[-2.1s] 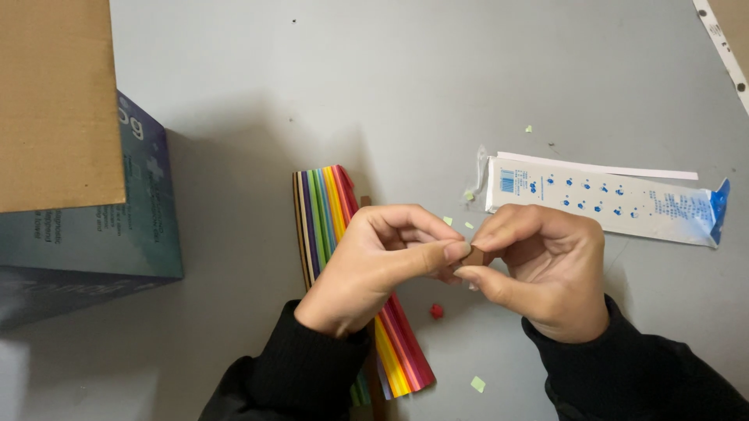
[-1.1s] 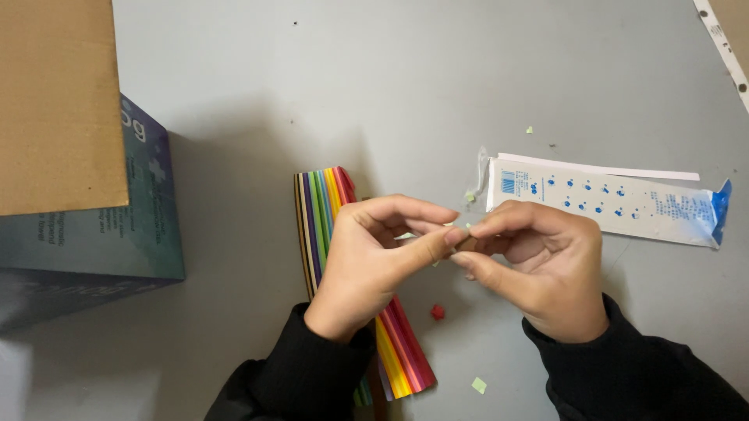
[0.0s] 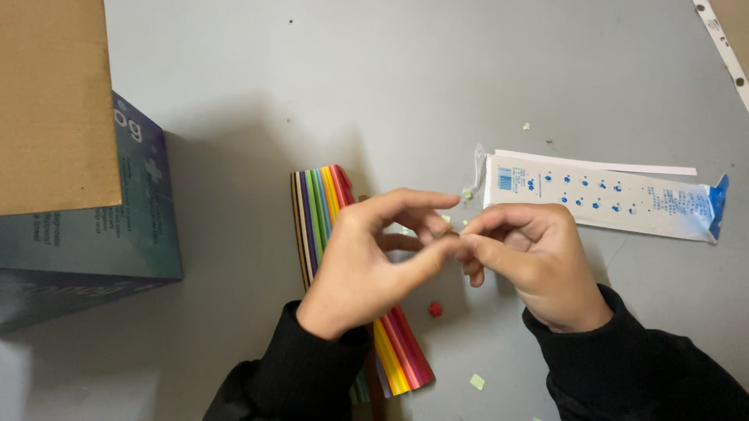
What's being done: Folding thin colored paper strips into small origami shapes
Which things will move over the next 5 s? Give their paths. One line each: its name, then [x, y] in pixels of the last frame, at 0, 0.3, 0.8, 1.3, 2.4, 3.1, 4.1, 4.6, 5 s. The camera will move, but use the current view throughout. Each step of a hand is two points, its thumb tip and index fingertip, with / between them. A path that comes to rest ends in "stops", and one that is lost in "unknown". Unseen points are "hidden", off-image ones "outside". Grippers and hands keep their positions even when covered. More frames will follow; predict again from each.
small brown folded paper star: [458, 240] [451, 246] [455, 247] [456, 249] [461, 230] [459, 214] stops
left hand: [462, 243]/[458, 207] [456, 259]/[472, 234] [457, 259]/[465, 238] [463, 259]/[464, 238] [456, 235]/[453, 230] [448, 221]/[450, 218] [448, 218]/[460, 222] stops
right hand: [463, 239]/[462, 248] [460, 244]/[464, 251] [466, 246]/[468, 246] [460, 250]/[455, 249] [471, 230]/[471, 251] [466, 212]/[460, 224] [461, 221]/[474, 211] [459, 219]/[468, 205] [470, 219]/[469, 204]

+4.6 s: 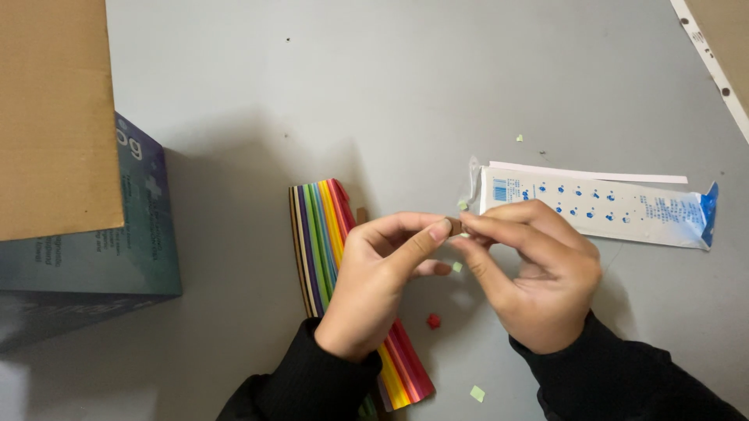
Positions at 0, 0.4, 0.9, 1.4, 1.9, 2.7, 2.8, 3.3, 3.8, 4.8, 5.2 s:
small brown folded paper star: [454, 227] [452, 223] [457, 233] [465, 235] [465, 241] [465, 243] [465, 243] [463, 244] [478, 246] [473, 250] [471, 252]
left hand: [443, 228]/[455, 227] [446, 233]/[457, 228] [453, 240]/[458, 245] [441, 230]/[442, 222] [446, 236]/[446, 239] [440, 234]/[445, 241] [439, 234]/[444, 241] [440, 234]/[441, 242] [440, 241]/[446, 243] [446, 242]/[453, 251] [444, 247]/[448, 253]
right hand: [454, 232]/[463, 217] [465, 231]/[464, 216] [447, 236]/[457, 218] [453, 249]/[465, 219] [456, 251]/[464, 227] [453, 256]/[458, 225] [452, 256]/[458, 228] [448, 259]/[455, 232] [469, 268]/[474, 236] [463, 272]/[468, 244] [462, 275]/[466, 247]

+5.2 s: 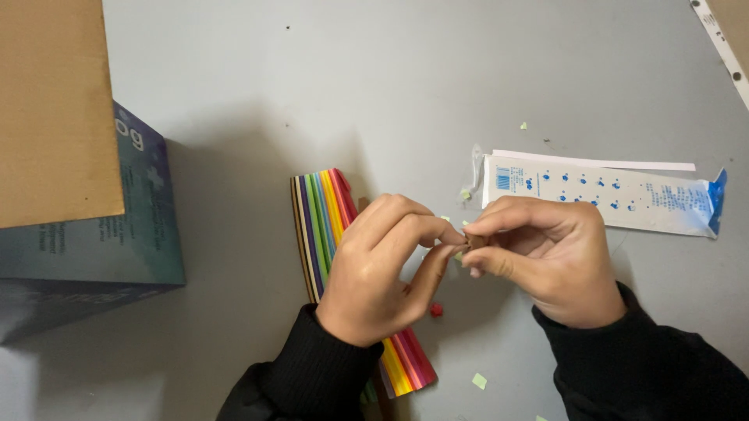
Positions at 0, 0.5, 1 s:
left hand: [448, 236]/[452, 242] [464, 245]/[467, 250] [457, 238]/[466, 247]

